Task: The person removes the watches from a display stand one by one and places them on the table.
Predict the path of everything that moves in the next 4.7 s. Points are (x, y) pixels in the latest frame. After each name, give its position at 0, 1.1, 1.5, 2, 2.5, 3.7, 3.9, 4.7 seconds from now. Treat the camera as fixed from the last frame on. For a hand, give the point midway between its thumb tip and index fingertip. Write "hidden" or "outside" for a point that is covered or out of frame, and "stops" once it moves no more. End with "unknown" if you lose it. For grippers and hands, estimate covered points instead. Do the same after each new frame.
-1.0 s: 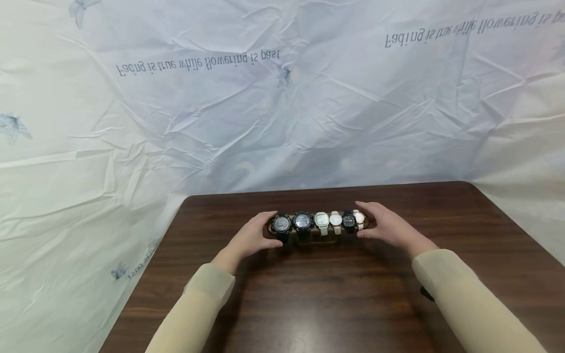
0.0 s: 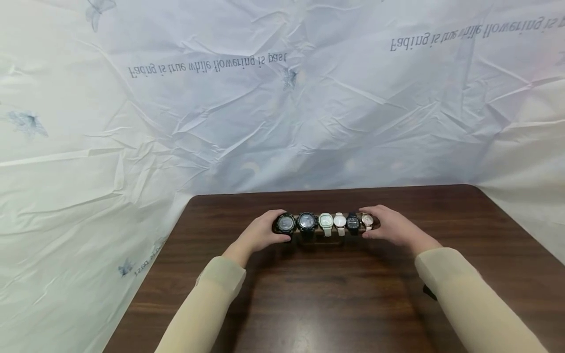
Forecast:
rose-gold watch with thin cream strap: (367, 222) (378, 243) (372, 250) (368, 256) (368, 262) stops
right hand: (365, 224) (377, 245) (371, 252) (373, 256) (375, 265) (376, 257) (376, 250) (375, 231)

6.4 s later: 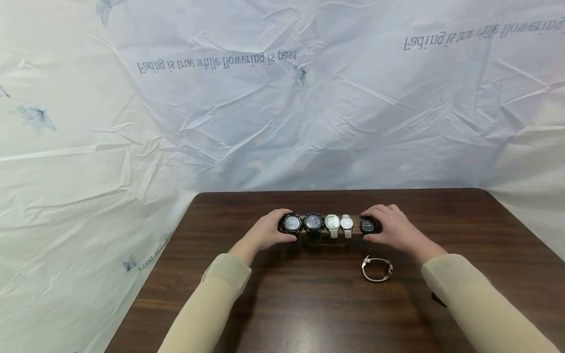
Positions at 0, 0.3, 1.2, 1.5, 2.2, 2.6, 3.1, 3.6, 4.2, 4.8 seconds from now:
small black digital watch: (367, 226) (373, 226) (380, 226) (388, 231) (386, 240) (375, 245) (360, 251) (349, 258) (344, 265) (342, 268)
right hand: (367, 228) (372, 228) (379, 229) (387, 234) (387, 243) (376, 247) (361, 252) (351, 259) (349, 264) (350, 267)

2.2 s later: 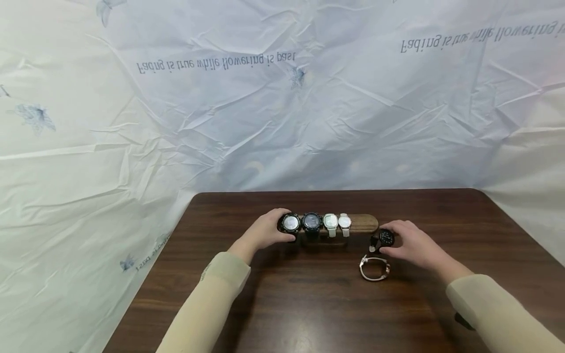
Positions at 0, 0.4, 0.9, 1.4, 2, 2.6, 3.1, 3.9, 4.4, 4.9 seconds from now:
small black digital watch: (383, 239) (372, 244) (358, 250) (347, 257) (342, 264) (340, 266) (339, 270) stops
right hand: (384, 242) (373, 245) (359, 251) (348, 257) (347, 263) (348, 266) (347, 270) (348, 269) (350, 258) (351, 234)

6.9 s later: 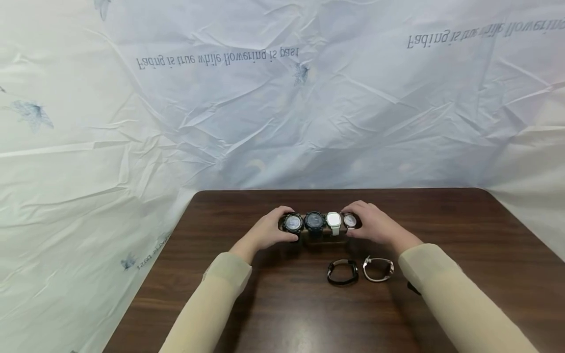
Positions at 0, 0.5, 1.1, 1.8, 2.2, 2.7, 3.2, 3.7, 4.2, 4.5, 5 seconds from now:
round white-faced watch with pale strap: (350, 222) (351, 222) (358, 221) (366, 221) (372, 221) (375, 221) (379, 221) (386, 222) (394, 222) (392, 222) (388, 229)
right hand: (347, 224) (347, 223) (356, 224) (364, 224) (369, 223) (370, 223) (374, 224) (381, 226) (391, 225) (390, 225) (386, 231)

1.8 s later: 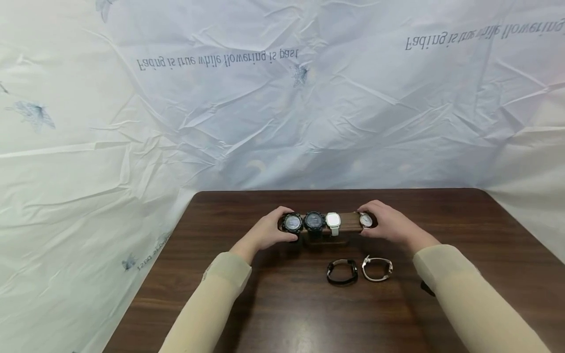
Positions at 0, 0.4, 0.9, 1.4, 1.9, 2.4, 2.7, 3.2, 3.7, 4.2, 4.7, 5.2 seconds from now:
round white-faced watch with pale strap: (365, 221) (372, 221) (374, 221) (378, 221) (385, 222) (393, 222) (391, 222) (387, 229) (369, 233) (349, 239) (327, 250) (317, 258)
right hand: (363, 224) (368, 223) (369, 223) (373, 224) (380, 226) (390, 224) (389, 225) (385, 231) (367, 235) (346, 241) (325, 253) (317, 260)

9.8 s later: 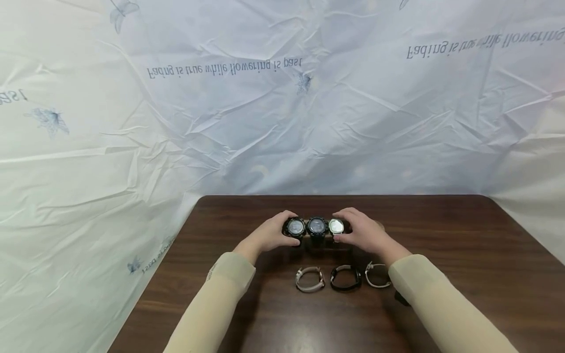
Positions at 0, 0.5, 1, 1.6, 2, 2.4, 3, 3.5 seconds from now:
pale mint square digital watch: (336, 227) (337, 227) (339, 226) (339, 226) (344, 227) (346, 227) (354, 227) (362, 227)
right hand: (336, 228) (337, 230) (339, 230) (337, 230) (341, 230) (344, 230) (352, 229) (361, 229)

